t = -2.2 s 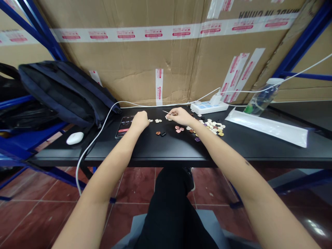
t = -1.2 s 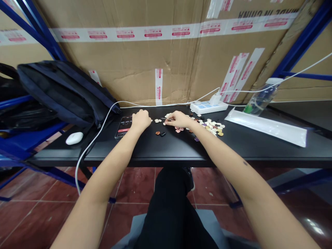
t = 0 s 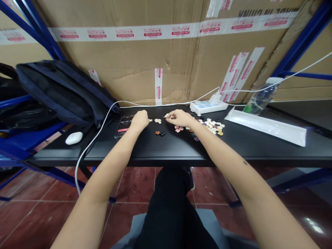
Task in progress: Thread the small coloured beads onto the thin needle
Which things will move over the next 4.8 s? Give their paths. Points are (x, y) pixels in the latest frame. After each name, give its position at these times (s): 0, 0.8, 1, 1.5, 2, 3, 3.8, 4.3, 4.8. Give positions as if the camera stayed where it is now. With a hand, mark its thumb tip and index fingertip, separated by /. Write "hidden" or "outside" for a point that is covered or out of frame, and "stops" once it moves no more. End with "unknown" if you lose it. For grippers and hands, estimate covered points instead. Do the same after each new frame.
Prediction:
cream button-shaped bead: hidden (168, 124) (168, 124) (168, 125) (167, 126) (159, 116) (160, 118) stops
right hand: (167, 121)/(166, 119) (170, 119)/(169, 120) (170, 117)/(169, 116) (172, 116)/(171, 115) (172, 116)/(172, 115) (171, 118)/(168, 117) (169, 118)/(165, 117) stops

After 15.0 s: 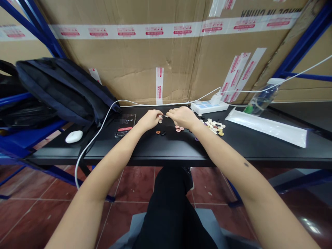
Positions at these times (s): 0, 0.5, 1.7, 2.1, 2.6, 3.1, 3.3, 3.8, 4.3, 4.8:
thin needle: (165, 115) (165, 115) (166, 114) (166, 115) (166, 114) (166, 115) (166, 114) (169, 106) (167, 111) (166, 107)
cream button-shaped bead: (161, 117) (161, 117) (161, 116) (162, 117) (162, 116) (161, 115) (161, 115) (161, 114) (165, 114) (166, 113)
left hand: (161, 118)/(164, 116) (160, 118)/(164, 116) (161, 117)/(164, 114) (161, 118)/(165, 116) (161, 117)/(166, 115) (161, 117)/(165, 114) (161, 118)/(165, 114) (162, 117)/(164, 113) (167, 117)/(166, 114) (168, 115)/(166, 114)
right hand: (173, 116)/(169, 117) (171, 116)/(169, 116) (171, 114)/(168, 115) (171, 118)/(167, 121) (175, 117)/(169, 116) (171, 116)/(169, 115) (170, 115)/(169, 116) (172, 109)/(172, 111) (165, 115)/(167, 116) (166, 112)/(169, 114)

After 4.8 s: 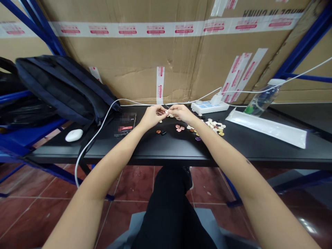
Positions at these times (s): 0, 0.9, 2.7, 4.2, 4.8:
thin needle: (167, 107) (167, 107) (168, 113) (169, 111) (170, 111)
right hand: (166, 111)/(170, 114) (165, 114)/(169, 116) (168, 119)/(171, 122) (172, 114)/(171, 117) (173, 114)/(172, 116)

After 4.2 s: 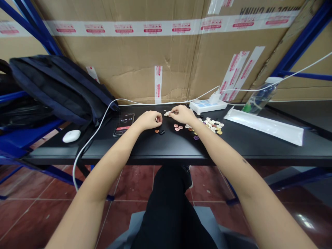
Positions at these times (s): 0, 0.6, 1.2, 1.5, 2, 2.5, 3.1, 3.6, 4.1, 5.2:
cream button-shaped bead: hidden hidden hidden hidden (165, 123) (165, 123) (165, 124) (162, 118) (156, 114) (159, 118)
left hand: (159, 124)/(161, 124) (156, 122)/(159, 122) (154, 118)/(156, 120) (155, 118)/(157, 120) (159, 119)/(162, 120) (160, 122)/(167, 120) (165, 125)/(167, 124) (162, 120)/(164, 119) (156, 116)/(159, 115) (150, 118)/(150, 116)

